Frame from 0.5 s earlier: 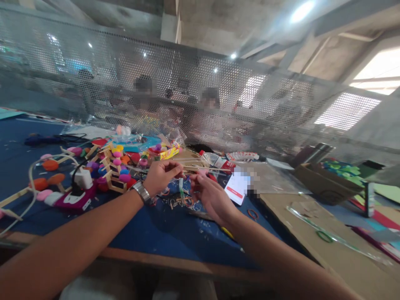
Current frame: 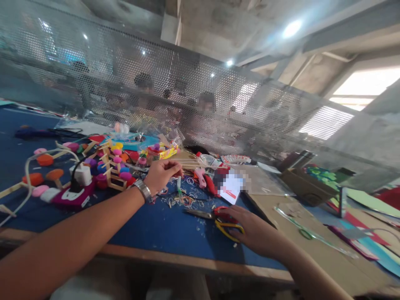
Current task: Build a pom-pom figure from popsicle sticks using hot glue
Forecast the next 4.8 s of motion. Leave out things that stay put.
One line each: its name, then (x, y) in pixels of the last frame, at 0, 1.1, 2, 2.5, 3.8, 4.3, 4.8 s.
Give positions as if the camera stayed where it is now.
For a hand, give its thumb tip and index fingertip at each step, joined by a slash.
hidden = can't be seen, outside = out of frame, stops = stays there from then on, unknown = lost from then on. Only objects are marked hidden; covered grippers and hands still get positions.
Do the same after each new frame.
thin wooden sticks: (197, 169) (189, 154) (195, 160) (199, 168) (200, 166) (200, 163) (197, 158)
scissors with yellow and red handles: (216, 218) (218, 176) (208, 189) (208, 188) hidden (213, 181) (212, 182)
left hand: (184, 165)/(182, 169) (175, 156)/(174, 159) (186, 162)/(182, 163) (189, 168)/(187, 170) (191, 169)/(187, 170) (192, 168)/(186, 169) (187, 163)/(181, 164)
right hand: (232, 229)/(218, 216) (200, 181)/(209, 168) (200, 189)/(190, 184) (201, 187)/(194, 182) unknown

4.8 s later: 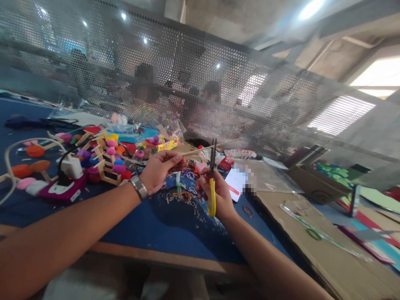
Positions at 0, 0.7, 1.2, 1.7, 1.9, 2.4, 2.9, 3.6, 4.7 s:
thin wooden sticks: (196, 151) (213, 170) (209, 173) (203, 173) (201, 165) (200, 166) (196, 167) (201, 173) (194, 187)
scissors with yellow and red handles: (212, 178) (223, 179) (218, 179) (212, 184) (212, 182) (212, 179) (213, 182) (213, 184) (201, 193)
left hand: (185, 156)/(179, 157) (200, 183)/(194, 184) (203, 193)/(193, 191) (200, 199)/(192, 200) (200, 194)/(192, 199) (203, 197)/(192, 202) (201, 194)/(192, 200) (203, 202)/(191, 208) (187, 207)/(180, 208)
right hand: (198, 177)/(200, 176) (205, 174)/(211, 175) (201, 179)/(205, 179) (192, 186)/(199, 186) (193, 184)/(201, 183) (192, 183)/(200, 178) (192, 186)/(202, 179) (192, 184)/(202, 181) (186, 202)/(199, 189)

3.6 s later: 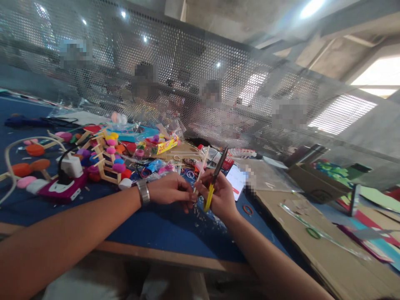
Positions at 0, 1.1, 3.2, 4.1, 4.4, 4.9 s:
thin wooden sticks: (201, 172) (194, 186) (195, 183) (197, 184) stops
scissors with yellow and red handles: (212, 182) (201, 192) (214, 187) (222, 210) (220, 209) (217, 209)
left hand: (203, 201)/(191, 207) (187, 205)/(180, 207) (187, 204)/(183, 205) (189, 205)/(183, 204) (190, 205)/(184, 204) (191, 208)/(182, 204)
right hand: (192, 183)/(202, 179) (186, 201)/(199, 188) (204, 195)/(200, 180) (217, 219)/(210, 201) (213, 218)/(206, 202) (210, 217)/(203, 203)

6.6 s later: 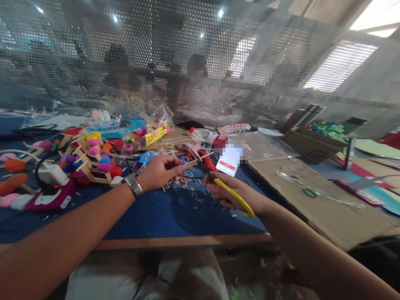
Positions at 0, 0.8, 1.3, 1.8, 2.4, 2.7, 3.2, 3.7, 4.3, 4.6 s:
thin wooden sticks: (196, 161) (179, 144) (181, 148) (179, 151) (179, 152) (178, 150) (179, 147) stops
scissors with yellow and red handles: (214, 178) (191, 165) (193, 171) (196, 177) (199, 181) (198, 179) (199, 172) stops
left hand: (189, 169)/(182, 174) (170, 141)/(166, 146) (175, 150)/(171, 152) (175, 154)/(171, 155) (173, 153)/(169, 152) (172, 151)/(170, 152) (171, 149)/(170, 149) stops
right hand: (203, 186)/(206, 186) (178, 165)/(183, 173) (181, 170)/(186, 180) (184, 178)/(184, 181) (185, 184)/(185, 182) (184, 178)/(185, 182) (185, 174)/(188, 177) (180, 175)/(187, 176) stops

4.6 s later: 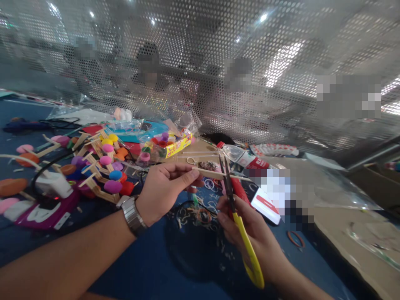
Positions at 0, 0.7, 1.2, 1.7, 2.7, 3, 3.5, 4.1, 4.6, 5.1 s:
thin wooden sticks: (216, 173) (216, 174) (219, 178) (221, 178) (222, 177) (222, 177) (222, 178) (222, 177) (221, 178) (209, 166)
left hand: (202, 171)/(200, 172) (202, 171)/(200, 171) (212, 175)/(205, 176) (212, 177)/(207, 178) (213, 177)/(206, 176) (211, 179)/(205, 176) (211, 177)/(205, 176) (211, 175)/(205, 175) (208, 175)/(204, 176) (199, 166)/(196, 168)
right hand: (210, 214)/(216, 208) (213, 214)/(214, 210) (221, 212)/(215, 210) (217, 209)/(216, 213) (218, 210)/(219, 215) (218, 211)/(220, 217) (215, 210)/(217, 212) (213, 211)/(219, 215) (211, 212)/(216, 213) (212, 211)/(213, 205)

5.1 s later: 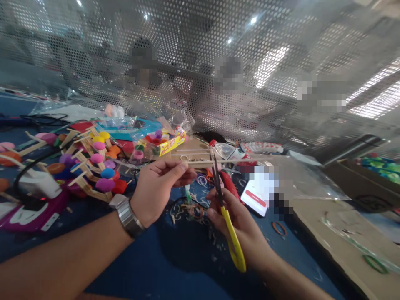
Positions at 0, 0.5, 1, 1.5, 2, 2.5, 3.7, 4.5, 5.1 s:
thin wooden sticks: (201, 163) (212, 154) (232, 275) (194, 254) (192, 248) (186, 241) (185, 258) (180, 260) (176, 255)
scissors with yellow and red handles: (223, 207) (258, 233) (259, 243) stops
red utility knife: (229, 182) (229, 182) (229, 182) (229, 182) (229, 183) (244, 183) (220, 262) (200, 251) (197, 245)
left hand: (192, 163)/(189, 165) (198, 155)/(192, 158) (200, 248)/(190, 253) (166, 243)/(165, 248) (156, 242)/(159, 251) (152, 239)/(156, 247) (154, 258)/(167, 263) (162, 260)/(167, 273) (159, 254)/(163, 259)
right hand: (204, 206)/(205, 200) (251, 238)/(239, 222) (266, 238)/(255, 230) (281, 240)/(265, 234) (230, 185)/(228, 183) (240, 189)/(232, 182) (230, 279)/(212, 252) (201, 259)/(187, 261) (197, 255)/(186, 258)

